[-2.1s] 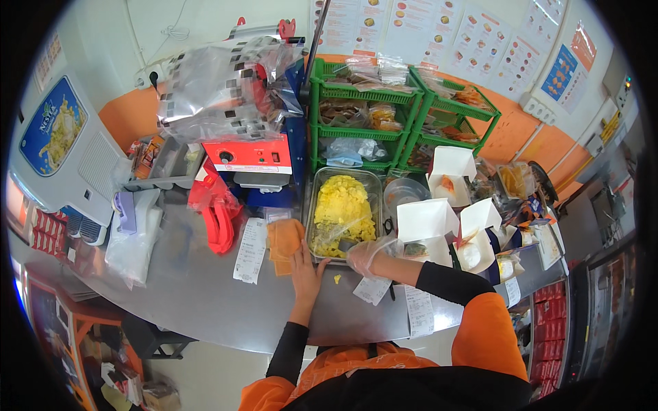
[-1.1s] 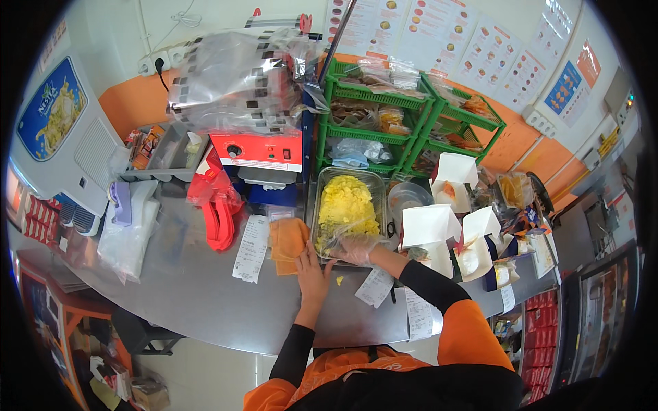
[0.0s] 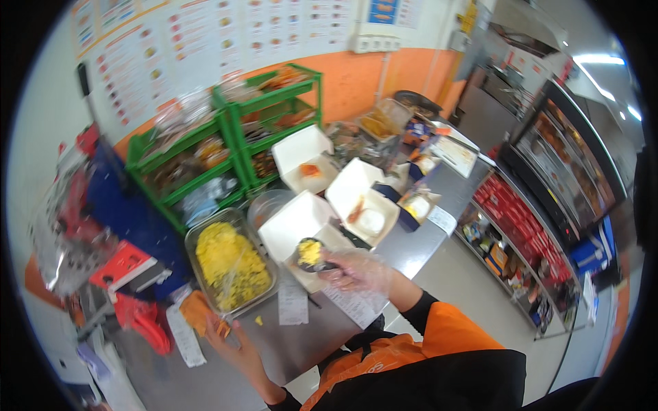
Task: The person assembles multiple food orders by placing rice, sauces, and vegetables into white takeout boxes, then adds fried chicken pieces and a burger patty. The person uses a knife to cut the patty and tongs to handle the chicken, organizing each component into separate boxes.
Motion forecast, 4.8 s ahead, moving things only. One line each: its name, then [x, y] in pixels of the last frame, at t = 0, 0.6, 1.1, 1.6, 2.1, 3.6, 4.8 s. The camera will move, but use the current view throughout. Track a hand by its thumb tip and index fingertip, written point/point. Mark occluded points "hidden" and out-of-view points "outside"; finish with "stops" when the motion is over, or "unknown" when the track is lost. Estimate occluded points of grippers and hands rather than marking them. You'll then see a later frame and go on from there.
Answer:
serving spoon: [315, 259] [438, 157] [396, 171] hidden hidden [407, 154] [247, 272]
scoop of scrambled egg: [309, 251] [444, 146] [405, 164] [396, 177] [388, 188] [394, 187] [394, 187]
left hand: [239, 322]/[214, 313] [391, 191]/[381, 200] [373, 197]/[354, 200] [368, 207]/[360, 206] [365, 205]/[357, 203] [397, 277]/[386, 271] [313, 338]/[300, 341]
right hand: [323, 247]/[332, 269] [440, 153]/[445, 162] [397, 174]/[405, 176] [391, 192]/[378, 177] [389, 191]/[377, 179] [417, 151]/[417, 154] [254, 301]/[255, 302]

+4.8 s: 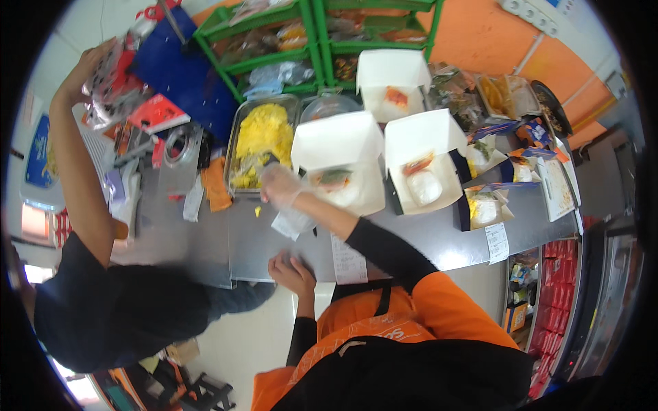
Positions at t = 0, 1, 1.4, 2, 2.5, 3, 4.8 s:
left hand: [293, 258]/[281, 253] [541, 350]/[545, 339] [539, 372]/[541, 372] [563, 323]/[561, 316] [561, 342]/[557, 337] [560, 340]/[557, 334] [483, 240]/[471, 237]
right hand: [259, 193]/[262, 194] [572, 324]/[573, 300] [569, 368]/[569, 354] unknown

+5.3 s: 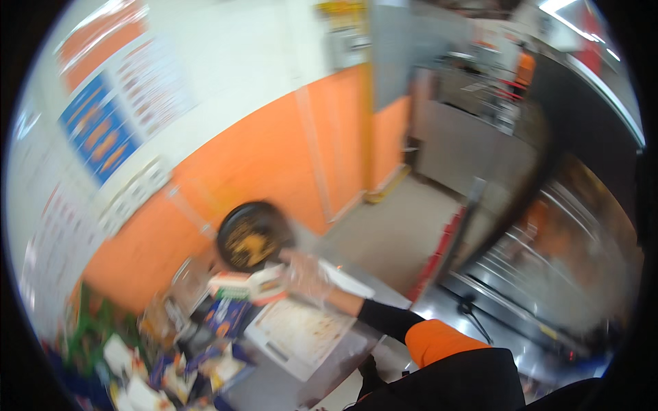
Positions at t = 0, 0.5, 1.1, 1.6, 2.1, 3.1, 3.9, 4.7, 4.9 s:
sliding glass warmer door: [609, 290] [609, 290] [609, 290] [609, 290] [609, 290] hidden [614, 272] hidden hidden
fried chicken piece: hidden hidden hidden hidden hidden hidden [562, 331] [230, 241] [233, 242]
fried chicken piece: hidden hidden hidden hidden hidden hidden [584, 336] [231, 224] [235, 225]
left hand: [290, 401]/[297, 394] [486, 354]/[492, 354] [546, 382]/[541, 384] [557, 375]/[554, 373] [578, 360]/[582, 349] unknown
right hand: [279, 273]/[287, 258] [590, 341]/[591, 345] unknown

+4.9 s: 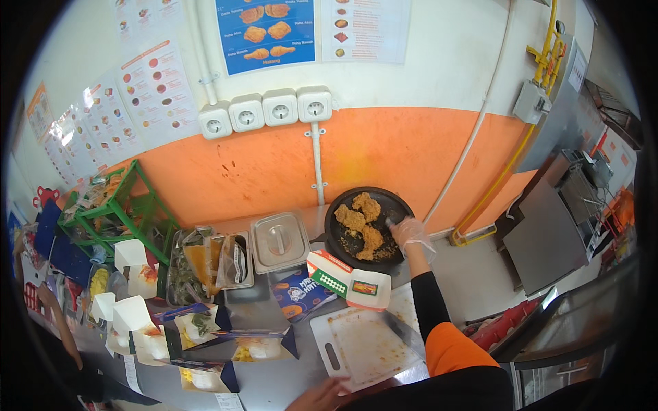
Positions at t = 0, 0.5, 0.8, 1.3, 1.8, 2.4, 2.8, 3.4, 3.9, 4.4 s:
dark stone pestle: [392, 225] [406, 225] [392, 184] [368, 209] [361, 184] [361, 197] [356, 205] [381, 226] [394, 205] [383, 234]
left hand: [338, 385]/[349, 383] [307, 221]/[294, 212] [294, 237]/[283, 222] [296, 237]/[284, 223] [297, 235]/[284, 222] [300, 231]/[286, 219] unknown
right hand: [392, 219]/[407, 217] [407, 218]/[401, 228] [390, 197]/[393, 185] [371, 214]/[369, 201] [358, 202]/[360, 192] [356, 206]/[357, 194] [356, 207]/[359, 202] [380, 228]/[382, 220] [387, 216]/[390, 209] [380, 229]/[384, 226]

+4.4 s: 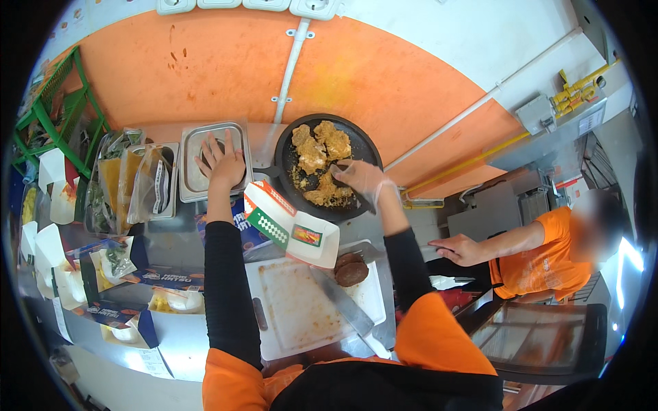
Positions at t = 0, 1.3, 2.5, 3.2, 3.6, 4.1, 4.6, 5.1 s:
fried chicken piece: [328, 191] [321, 187] [78, 286] [88, 289] [83, 303] stops
fried chicken piece: [308, 149] [308, 149] [308, 149] [308, 149] [308, 149] [305, 139] [306, 133] [307, 160]
right hand: [340, 169]/[344, 165] [324, 199]/[315, 166] [90, 266]/[86, 239] [85, 274]/[80, 266] [60, 285]/[58, 267] [294, 151]/[312, 139] [296, 139]/[310, 125] [301, 165]/[323, 159]

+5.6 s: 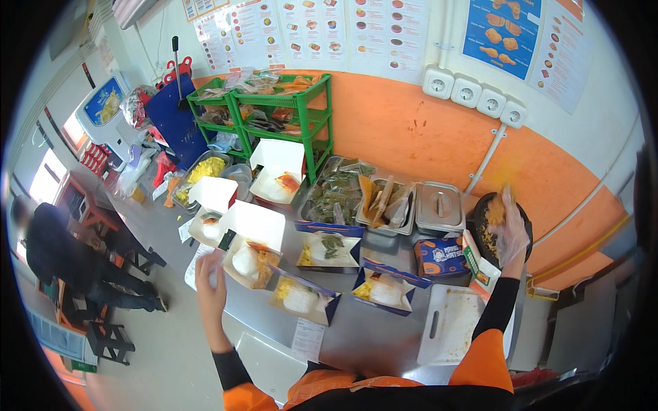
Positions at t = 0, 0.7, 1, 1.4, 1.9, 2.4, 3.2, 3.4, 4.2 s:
fried chicken piece: [499, 209] [288, 175] [294, 186] stops
fried chicken piece: [508, 213] [508, 213] [508, 213] [508, 213] [508, 213] [512, 213] [517, 214] [524, 200] [233, 216]
left hand: [225, 264]/[225, 254] [291, 174]/[290, 174] [280, 168]/[281, 168] [281, 178]/[280, 176] [272, 177]/[265, 173] [196, 260]/[200, 253] [219, 349]/[220, 345] [208, 330]/[209, 324] [215, 238]/[206, 220]
right hand: [503, 205]/[503, 196] [276, 160]/[287, 177] [285, 169]/[294, 182] [283, 171]/[289, 185] [286, 168]/[298, 171] [508, 217]/[517, 212] [508, 210]/[515, 208] [530, 192]/[519, 194] [217, 225]/[230, 214]

